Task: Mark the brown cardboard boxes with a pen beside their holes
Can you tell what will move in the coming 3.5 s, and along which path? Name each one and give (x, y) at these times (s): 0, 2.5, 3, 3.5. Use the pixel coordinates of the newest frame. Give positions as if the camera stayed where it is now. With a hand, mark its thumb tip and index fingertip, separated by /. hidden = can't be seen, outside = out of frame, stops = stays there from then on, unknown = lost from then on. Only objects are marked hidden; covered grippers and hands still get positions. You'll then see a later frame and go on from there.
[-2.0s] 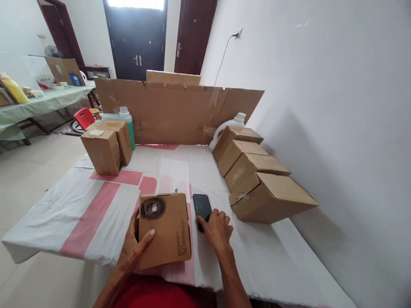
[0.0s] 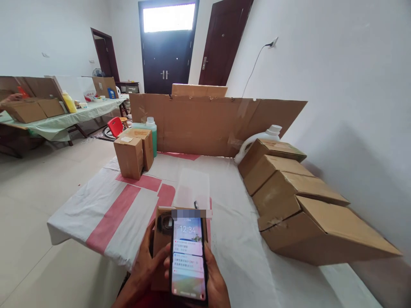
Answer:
taped brown cardboard box with a torn corner hole: (321, 231) (321, 231) (321, 231) (314, 236)
black smartphone: (188, 257) (228, 244) stops
right hand: (201, 240)/(176, 241) (127, 189)/(135, 175) (386, 275)/(372, 260) (349, 283)/(324, 259)

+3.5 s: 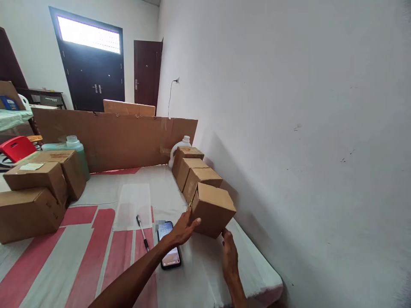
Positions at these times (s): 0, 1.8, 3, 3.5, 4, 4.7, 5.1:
taped brown cardboard box with a torn corner hole: (212, 210) (103, 225) outside (90, 304) (84, 298) stops
black and clear pen: (143, 233) (143, 233) (143, 233) (138, 231) (165, 222) (112, 256) (153, 230)
left hand: (200, 221)/(192, 206) (103, 246)/(104, 214) (94, 276)/(94, 257) (99, 257)/(103, 248) (95, 243)/(107, 239) (96, 240)/(108, 237) (94, 242)/(106, 244)
right hand: (227, 231)/(220, 222) (137, 225)/(132, 218) (109, 265)/(113, 261) (140, 246)/(141, 249) (149, 226)/(150, 229) (113, 258)/(109, 259) (149, 234)/(151, 238)

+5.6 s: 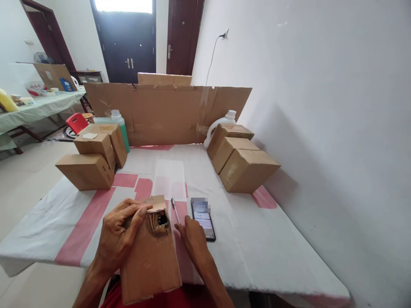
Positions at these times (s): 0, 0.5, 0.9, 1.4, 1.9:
taped brown cardboard box with a torn corner hole: (150, 252) (148, 255) (148, 254) (133, 258) (132, 259)
black smartphone: (203, 219) (198, 214) (219, 230) outside (149, 286)
right hand: (183, 224)/(185, 224) (193, 218)/(198, 217) (222, 231)/(209, 217) (177, 254)/outside (176, 248)/(136, 287)

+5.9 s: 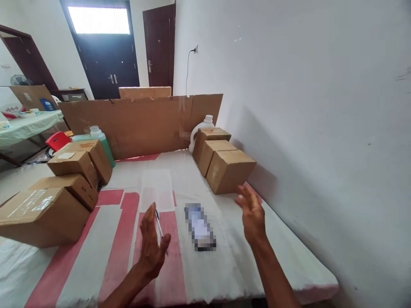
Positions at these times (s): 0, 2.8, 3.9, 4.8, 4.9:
brown cardboard box with a scribbled corner hole: (230, 171) (118, 219) (121, 251) (126, 297) (125, 300)
black and clear pen: (160, 229) (160, 229) hidden (152, 213) (163, 205)
left hand: (166, 230)/(153, 206) (88, 222)/(97, 202) (99, 227)/(97, 212) (147, 248)/(137, 232) (148, 250)/(137, 232)
right hand: (235, 194)/(239, 186) (144, 217)/(136, 227) unknown

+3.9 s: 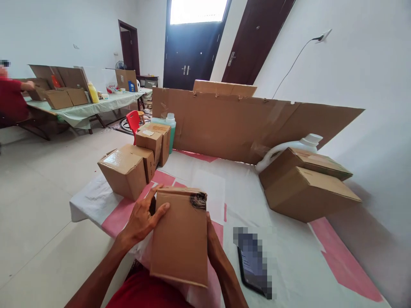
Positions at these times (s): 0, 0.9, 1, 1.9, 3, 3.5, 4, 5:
brown cardboard box with a scribbled corner hole: (180, 235) (182, 281) (181, 283) (183, 283) (188, 277) (176, 282) (170, 284) (182, 275)
black and clear pen: hidden (203, 214) (220, 213) (243, 235) (219, 243) stops
black smartphone: (253, 262) (253, 262) (253, 262) (253, 262) (252, 261) (224, 272) (213, 279) (255, 253)
left hand: (167, 204)/(164, 188) (204, 248)/(194, 227) (205, 251)/(194, 226) (207, 252)/(193, 227) (203, 246)/(194, 225) (196, 243)/(191, 230) (187, 238)/(190, 228) (200, 243)/(191, 222)

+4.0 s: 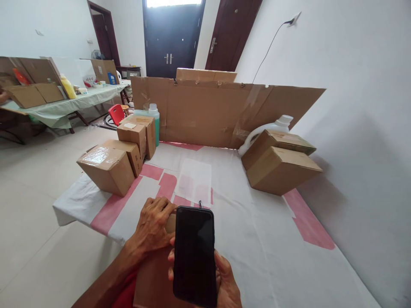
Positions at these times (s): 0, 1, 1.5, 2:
brown cardboard box with a scribbled corner hole: (156, 267) (168, 257) (174, 244) (176, 241)
black smartphone: (195, 255) (235, 228) (247, 237) (246, 242)
left hand: (174, 223)/(177, 214) (187, 226)/(178, 209) (179, 203)/(175, 186) (144, 252)/(149, 234)
right hand: (209, 243)/(184, 237) (251, 223)/(228, 220) (255, 236)/(252, 239) (213, 275)/(209, 254)

